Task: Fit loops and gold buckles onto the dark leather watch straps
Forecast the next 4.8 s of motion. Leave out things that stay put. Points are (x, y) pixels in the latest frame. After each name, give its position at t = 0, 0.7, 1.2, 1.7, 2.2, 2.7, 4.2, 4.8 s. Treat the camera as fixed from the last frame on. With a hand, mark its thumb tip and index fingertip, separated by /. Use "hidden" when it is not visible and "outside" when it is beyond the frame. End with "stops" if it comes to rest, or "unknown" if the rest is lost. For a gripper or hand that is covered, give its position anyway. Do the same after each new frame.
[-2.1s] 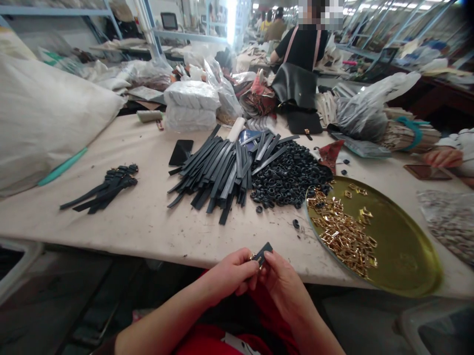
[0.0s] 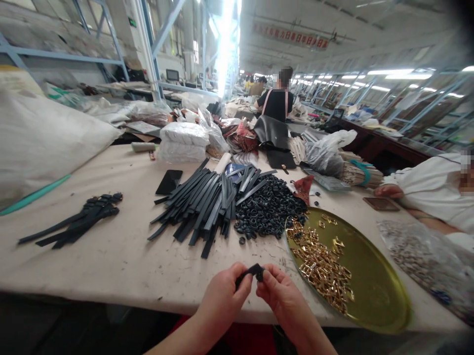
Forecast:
dark leather watch strap: (248, 275) (247, 308) (234, 304) (245, 301) (243, 319) (244, 345) (225, 293) (228, 280)
gold buckle: hidden (240, 309) (251, 299) (263, 294) (257, 316) (266, 339) (240, 292) (245, 276)
small black loop: (260, 273) (249, 291) (240, 306) hidden hidden hidden hidden hidden
left hand: (251, 277)/(248, 291) (236, 337)/(243, 312) (237, 308)/(231, 308) (245, 301)/(257, 294) (245, 329)/(260, 317) outside (218, 292)/(218, 308) (218, 269)/(214, 288)
right hand: (264, 271)/(263, 277) (253, 328)/(245, 333) (243, 302)/(244, 309) (251, 284)/(251, 287) (248, 309)/(247, 315) outside (220, 283)/(213, 286) (225, 261)/(220, 265)

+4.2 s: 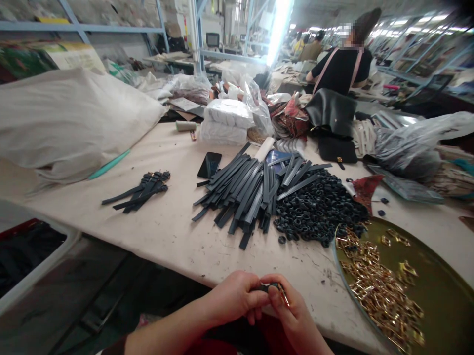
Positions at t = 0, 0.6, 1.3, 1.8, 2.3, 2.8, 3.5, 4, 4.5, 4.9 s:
dark leather watch strap: (265, 289) (270, 278) (243, 310) (116, 212) (145, 201) stops
gold buckle: (284, 296) (290, 282) hidden hidden (168, 189) stops
dark leather watch strap: hidden hidden hidden hidden (243, 214) (306, 270) (286, 291) (266, 257) (266, 282) (286, 279)
small black loop: hidden hidden hidden hidden hidden hidden (293, 238) (297, 231) (294, 254) (317, 281)
left hand: (271, 299)/(269, 313) (272, 276)/(267, 294) (225, 337)/outside (165, 201)/(166, 196) (255, 193)/(250, 190) (292, 249)/(292, 246) (287, 275)/(288, 269) (277, 242)/(279, 243) (278, 268)/(284, 266) (285, 282)/(280, 297)
right hand: (273, 290)/(262, 287) (279, 268)/(268, 267) (241, 316)/(235, 295) (280, 281)/(276, 268) (290, 270)/(282, 263) (310, 281)/(291, 289) (308, 299)/(292, 300) (299, 242)/(291, 238) (289, 256)/(285, 260) (311, 274)/(303, 266)

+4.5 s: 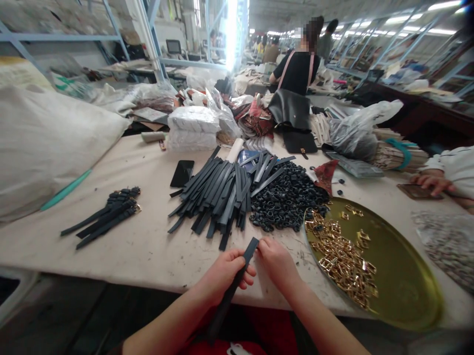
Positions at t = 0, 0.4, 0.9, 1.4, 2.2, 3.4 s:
dark leather watch strap: (237, 279) (253, 272) (268, 266) (272, 243) (273, 273) (268, 254)
small black loop: (258, 247) (268, 268) (278, 264) hidden hidden hidden
gold buckle: hidden hidden hidden hidden (333, 227) (278, 268)
left hand: (247, 263)/(253, 260) (251, 275)/(249, 290) (266, 274)/(266, 257) (272, 243)/(269, 258) (276, 280)/(272, 288) (277, 266)/(274, 268)
right hand: (260, 249)/(258, 254) (273, 262)/(269, 256) (273, 268)/(270, 260) (325, 221)/(320, 220) (336, 230)/(331, 230) (280, 272)/(272, 254)

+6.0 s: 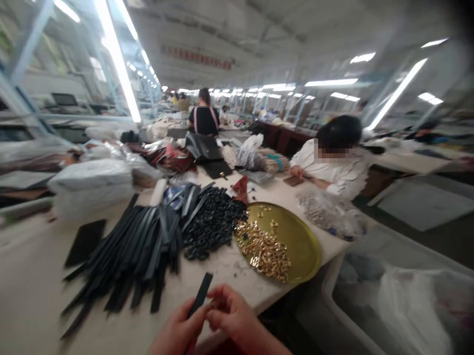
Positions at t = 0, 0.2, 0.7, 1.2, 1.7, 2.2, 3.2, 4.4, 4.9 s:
dark leather watch strap: (199, 298) (192, 310) (200, 330) (192, 329) (201, 312) (203, 329) (211, 283) (193, 297) (202, 285)
gold buckle: hidden (206, 313) (211, 306) (187, 340) (192, 314) (193, 329) (203, 287) hidden hidden
small black loop: hidden hidden hidden hidden hidden hidden (240, 233) (204, 295) (212, 288)
left hand: (213, 309)/(208, 324) (206, 307)/(205, 320) (196, 337)/(199, 354) (191, 336)/(189, 352) (197, 318)/(194, 333) (203, 340)/(201, 331) (214, 283)/(212, 292) (203, 300)/(200, 306) (209, 285)/(209, 292)
right hand: (205, 319)/(207, 306) (205, 321)/(204, 309) (213, 310)/(215, 300) (193, 326)/(193, 330) (200, 315)/(202, 317) (206, 327)/(207, 339) (240, 239)/(241, 239) (207, 298)/(211, 288) (210, 294)/(212, 293)

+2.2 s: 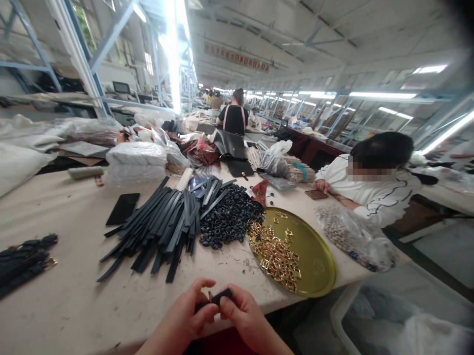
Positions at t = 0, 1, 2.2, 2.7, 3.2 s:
dark leather watch strap: (218, 299) (227, 265) (212, 270) (219, 264) (223, 277)
gold buckle: (210, 296) (219, 266) hidden hidden hidden
small black loop: hidden (258, 229) (222, 271) (226, 269) (232, 272)
left hand: (217, 307)/(214, 301) (229, 265)/(226, 273) (222, 275)/(217, 280) (226, 265)/(223, 272) (223, 279)/(222, 292)
right hand: (222, 296)/(220, 308) (256, 235)/(257, 235) (226, 274)/(228, 267) (225, 273)/(226, 274) (236, 270)/(235, 271)

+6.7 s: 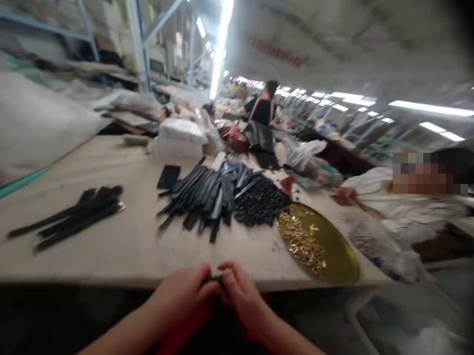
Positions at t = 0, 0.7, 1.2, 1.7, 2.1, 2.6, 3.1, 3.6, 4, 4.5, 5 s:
dark leather watch strap: (213, 280) (214, 257) stops
small black loop: (219, 279) (232, 254) stops
dark leather watch strap: hidden (206, 210) (229, 237) (280, 295) (257, 306) (244, 267) (233, 266) (235, 295) (238, 315) (256, 262) (259, 241)
small black loop: hidden hidden hidden hidden hidden hidden (251, 227) (257, 244) (257, 258) (258, 261) hidden
left hand: (214, 278)/(211, 275) (209, 195)/(204, 197) unknown
right hand: (224, 269)/(214, 274) (246, 240)/(242, 239) unknown

